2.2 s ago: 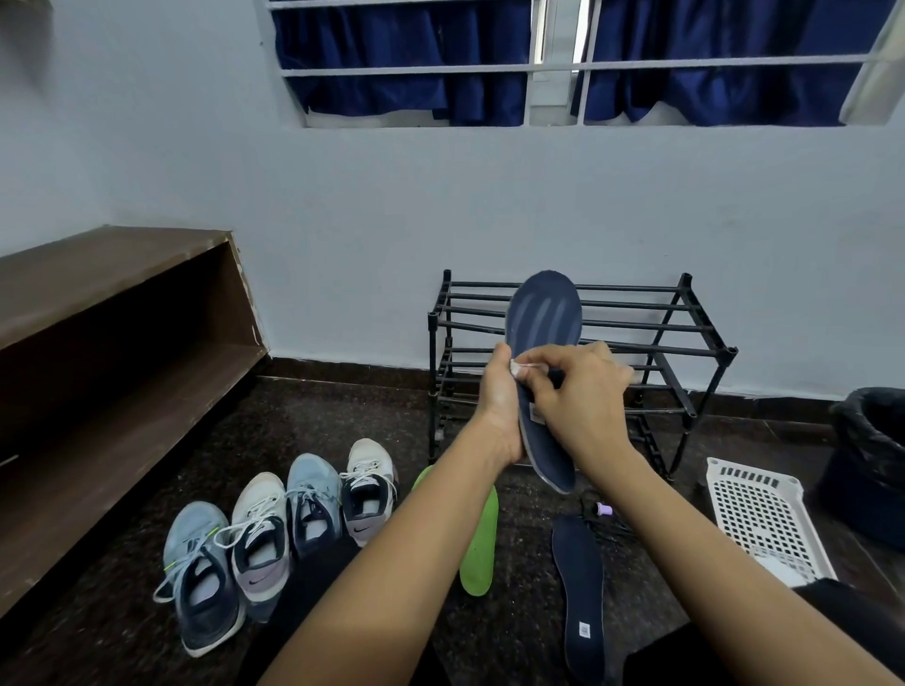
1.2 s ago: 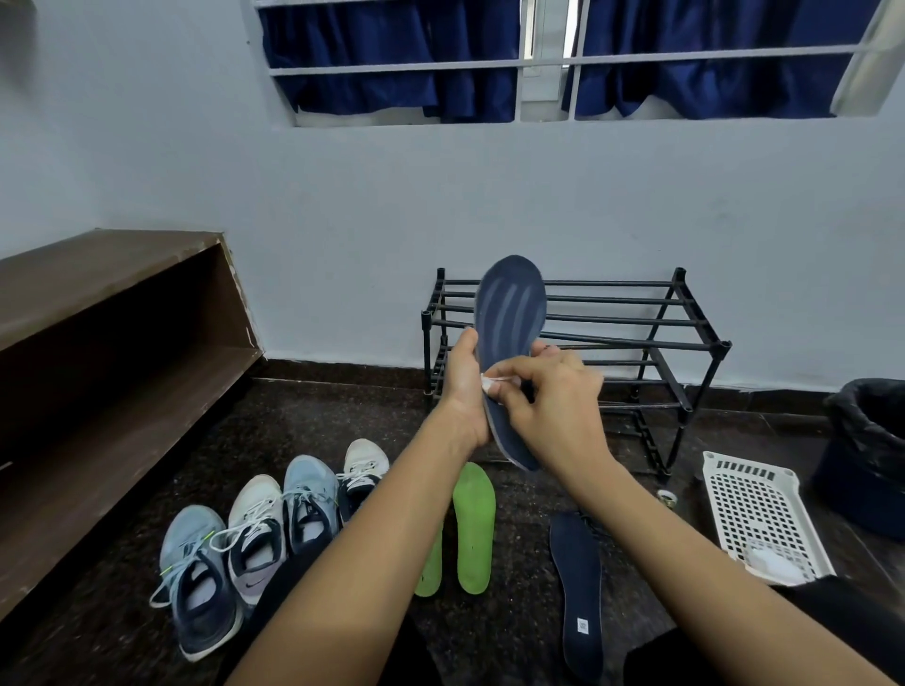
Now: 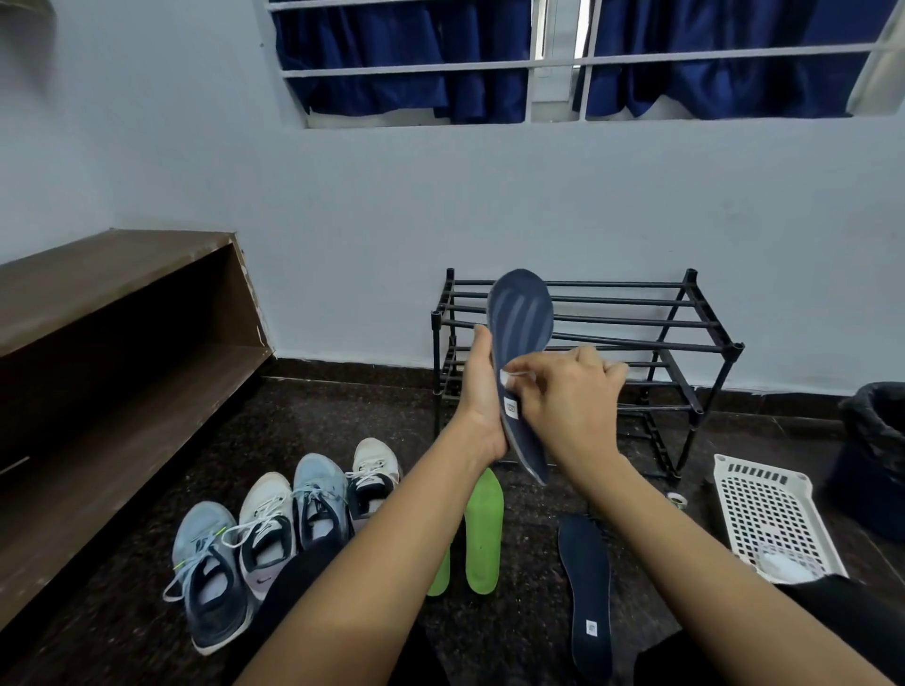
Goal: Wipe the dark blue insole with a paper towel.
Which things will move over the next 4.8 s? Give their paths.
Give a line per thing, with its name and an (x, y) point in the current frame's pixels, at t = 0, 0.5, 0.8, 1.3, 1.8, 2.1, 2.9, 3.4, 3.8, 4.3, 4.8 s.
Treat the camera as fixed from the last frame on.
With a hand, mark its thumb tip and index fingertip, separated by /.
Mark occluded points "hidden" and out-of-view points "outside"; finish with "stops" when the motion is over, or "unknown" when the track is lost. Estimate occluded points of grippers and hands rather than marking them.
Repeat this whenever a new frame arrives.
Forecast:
dark blue insole: (518, 372) (503, 362) (521, 366) (510, 360) (529, 379) (512, 360) (518, 358) (536, 374) (520, 363) (513, 359) (532, 369)
small white paper towel wad: (506, 378) (493, 393) (505, 380) (495, 379) (515, 361) (499, 381) (506, 383) (535, 365) (519, 389) (510, 390) (537, 360)
left hand: (484, 326)/(549, 348) (464, 319)/(531, 340) (485, 325)/(550, 355) (473, 326)/(536, 347) (495, 334)/(562, 359) (475, 327)/(538, 346) (481, 326)/(546, 343) (502, 331)/(565, 345) (480, 325)/(543, 341) (473, 322)/(531, 335) (501, 329)/(558, 342)
right hand: (518, 379)/(510, 370) (493, 389)/(488, 380) (515, 379)/(510, 373) (501, 377)/(494, 368) (518, 355)/(514, 347) (499, 374)/(492, 365) (508, 376)/(502, 368) (545, 362)/(538, 356) (537, 385)/(525, 382) (526, 389)/(516, 385) (549, 350)/(544, 345)

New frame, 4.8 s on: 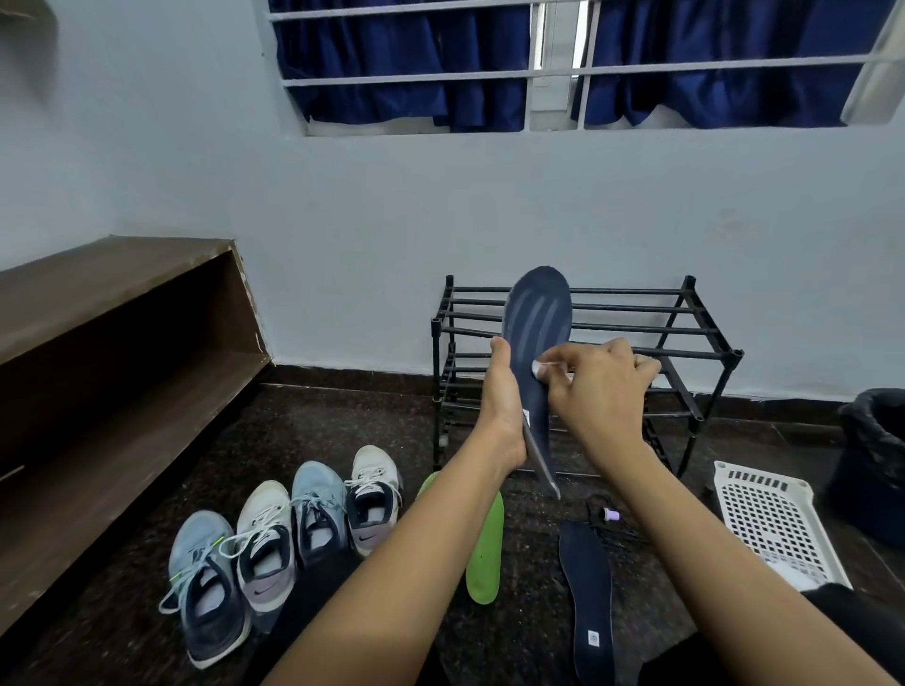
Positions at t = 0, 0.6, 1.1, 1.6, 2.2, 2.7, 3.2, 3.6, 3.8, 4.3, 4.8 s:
dark blue insole: (533, 378) (531, 373) (528, 369) (548, 382) (540, 372) (543, 379) (560, 395) (538, 375) (548, 382) (523, 373) (551, 394)
small white paper towel wad: (539, 368) (529, 378) (518, 392) (558, 368) (528, 392) (526, 397) (560, 368) (524, 401) (538, 383) (514, 401) (540, 372)
left hand: (502, 337)/(560, 350) (494, 336)/(555, 353) (488, 333)/(545, 349) (516, 339)/(568, 353) (502, 336)/(562, 358) (500, 345)/(559, 365) (528, 352)/(583, 370) (498, 343)/(551, 357) (511, 345)/(567, 360) (486, 346)/(543, 358) (519, 352)/(576, 368)
right hand: (550, 359)/(546, 353) (534, 367)/(533, 360) (527, 382)/(519, 375) (567, 360)/(564, 353) (539, 384)/(533, 378) (538, 386)/(528, 383) (568, 358)/(564, 354) (536, 389)/(524, 381) (545, 372)/(541, 365) (524, 393)/(510, 384) (547, 366)/(545, 362)

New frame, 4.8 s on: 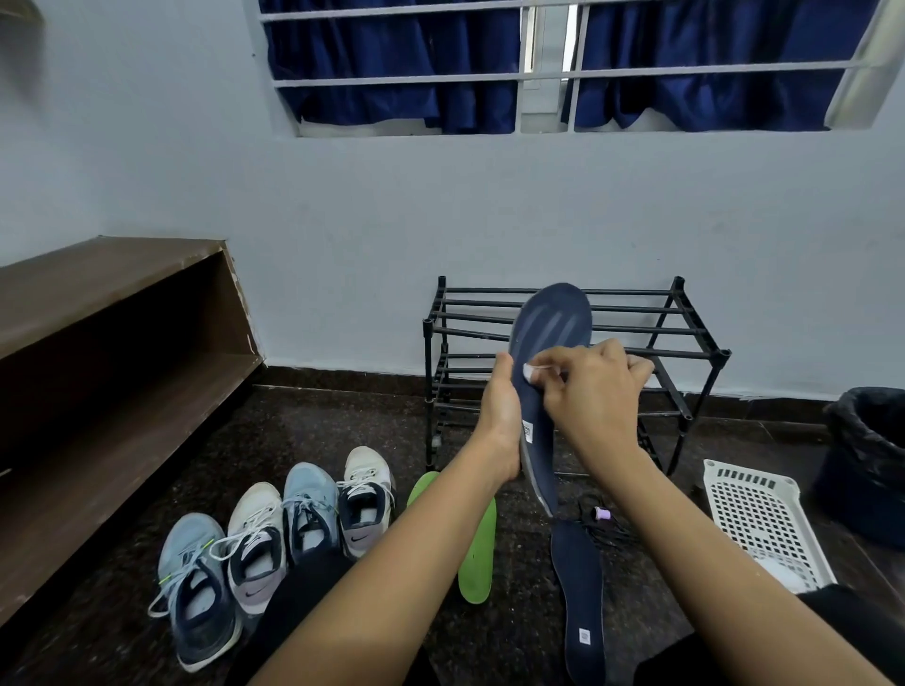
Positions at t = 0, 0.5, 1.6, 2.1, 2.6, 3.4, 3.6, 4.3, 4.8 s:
small white paper towel wad: (529, 372) (506, 391) (542, 369) (505, 392) (499, 384) (506, 388) (507, 388) (503, 389) (517, 373)
left hand: (508, 352)/(564, 368) (490, 352)/(546, 364) (524, 364)/(575, 374) (488, 356)/(545, 372) (487, 357)/(542, 369) (495, 360)/(544, 372) (495, 360)/(546, 376) (492, 360)/(544, 374) (519, 366)/(561, 377)
right hand: (536, 366)/(533, 362) (511, 380)/(505, 372) (550, 359)/(544, 354) (507, 382)/(500, 376) (507, 376)/(496, 369) (508, 379)/(500, 375) (511, 379)/(504, 374) (506, 380)/(499, 375) (523, 365)/(516, 362)

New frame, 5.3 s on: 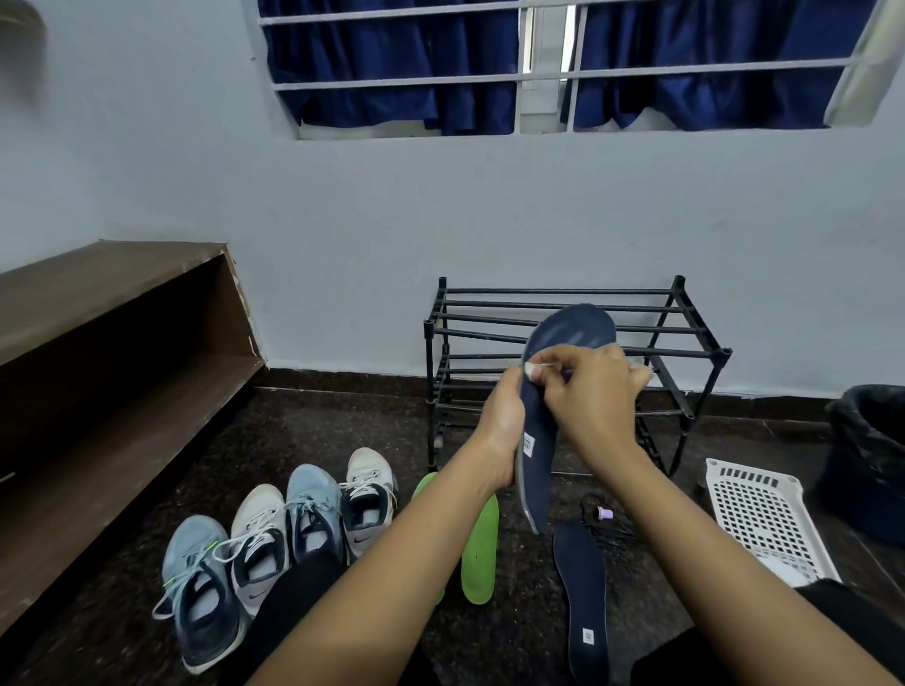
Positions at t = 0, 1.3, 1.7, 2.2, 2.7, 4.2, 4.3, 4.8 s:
dark blue insole: (547, 412) (524, 401) (551, 427) (525, 397) (552, 413) (528, 414) (538, 422) (523, 402)
small white paper towel wad: (532, 369) (500, 393) (537, 368) (499, 392) (533, 360) (511, 396) (526, 382) (505, 403)
left hand: (533, 369)/(565, 381) (497, 369)/(539, 384) (533, 386)/(565, 398) (504, 370)/(542, 377) (539, 377)/(574, 387) (492, 356)/(552, 378) (505, 360)/(565, 381) (476, 342)/(540, 370)
right hand: (536, 358)/(531, 354) (499, 385)/(492, 382) (541, 358)/(537, 357) (501, 384)/(495, 382) (536, 350)/(535, 350) (514, 382)/(509, 377) (531, 370)/(529, 366) (509, 389)/(500, 384)

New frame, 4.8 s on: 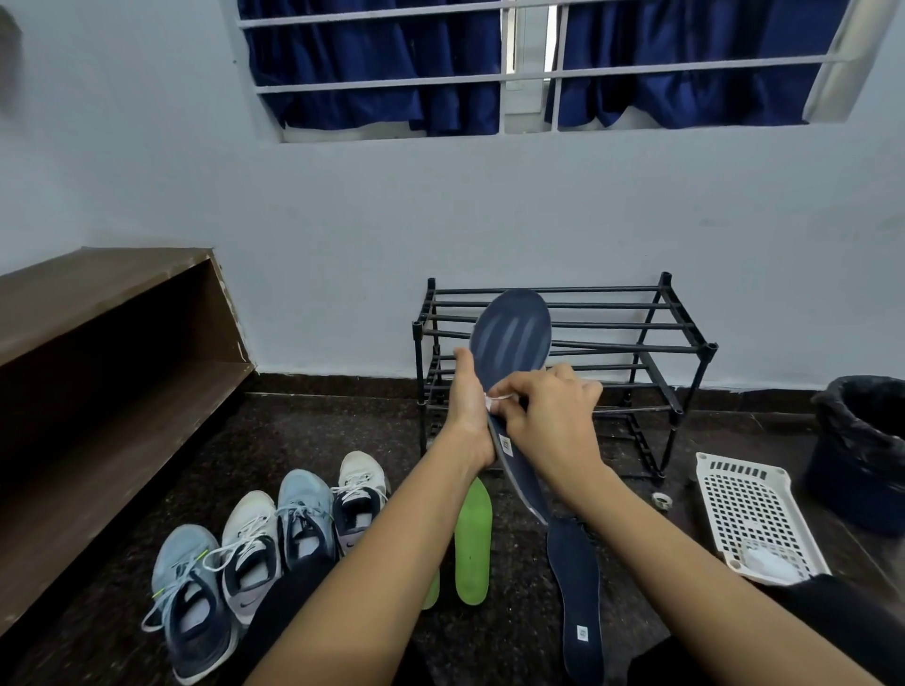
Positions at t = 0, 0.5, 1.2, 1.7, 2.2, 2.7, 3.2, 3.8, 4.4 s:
dark blue insole: (511, 402) (537, 424) (533, 425) (514, 415) (529, 429) (516, 423) (518, 432) (536, 429) (520, 418)
small white paper towel wad: (492, 403) (524, 370) (527, 375) (498, 407) (529, 374) (498, 403) (509, 387) (535, 366) (501, 392)
left hand: (462, 343)/(526, 369) (496, 357)/(555, 377) (502, 362)/(556, 384) (472, 354)/(535, 382) (497, 364)/(553, 391) (477, 361)/(538, 387) (484, 363)/(542, 388) (509, 363)/(561, 388) (485, 360)/(543, 381)
right hand: (496, 390)/(487, 385) (531, 359)/(526, 357) (537, 364)/(530, 360) (506, 393)/(493, 388) (533, 364)/(529, 362) (506, 388)/(496, 388) (513, 377)/(508, 375) (539, 355)/(537, 352) (506, 377)/(500, 377)

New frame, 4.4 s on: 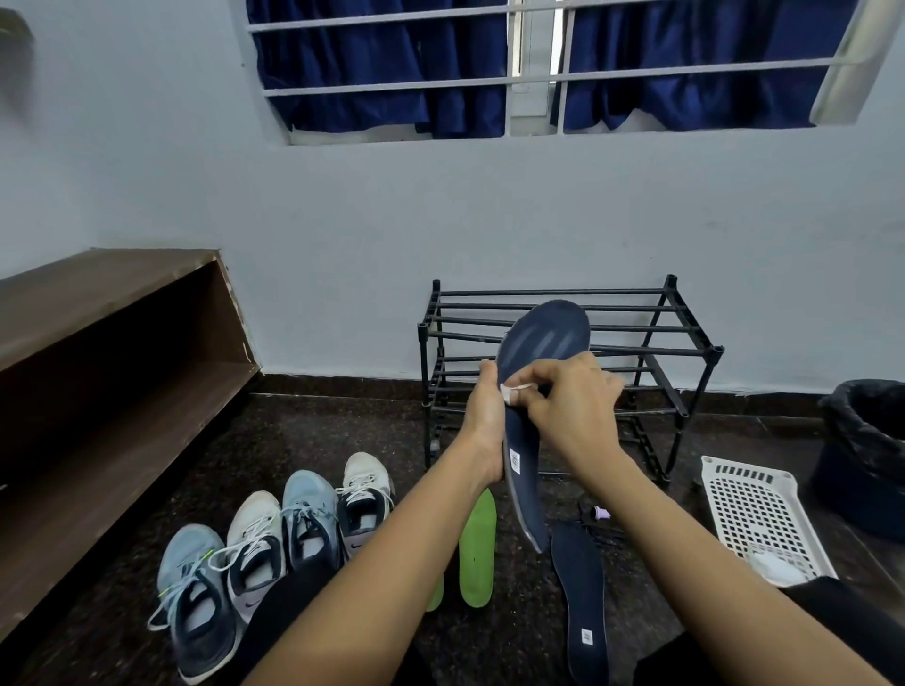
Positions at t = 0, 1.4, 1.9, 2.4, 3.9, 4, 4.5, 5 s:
dark blue insole: (526, 420) (528, 424) (549, 432) (558, 437) (539, 442) (543, 446) (534, 428) (535, 435)
small white paper towel wad: (508, 393) (505, 391) (523, 377) (550, 361) (539, 375) (545, 372) (520, 388) (520, 390)
left hand: (491, 361)/(550, 383) (495, 367)/(549, 384) (517, 370)/(571, 388) (533, 374)/(579, 391) (523, 380)/(562, 402) (526, 379)/(565, 401) (503, 370)/(560, 399) (501, 371)/(555, 397)
right hand: (512, 379)/(507, 378) (507, 382)/(503, 381) (528, 366)/(524, 365) (556, 350)/(551, 349) (544, 365)/(538, 362) (549, 362)/(544, 360) (528, 380)/(515, 375) (525, 379)/(515, 378)

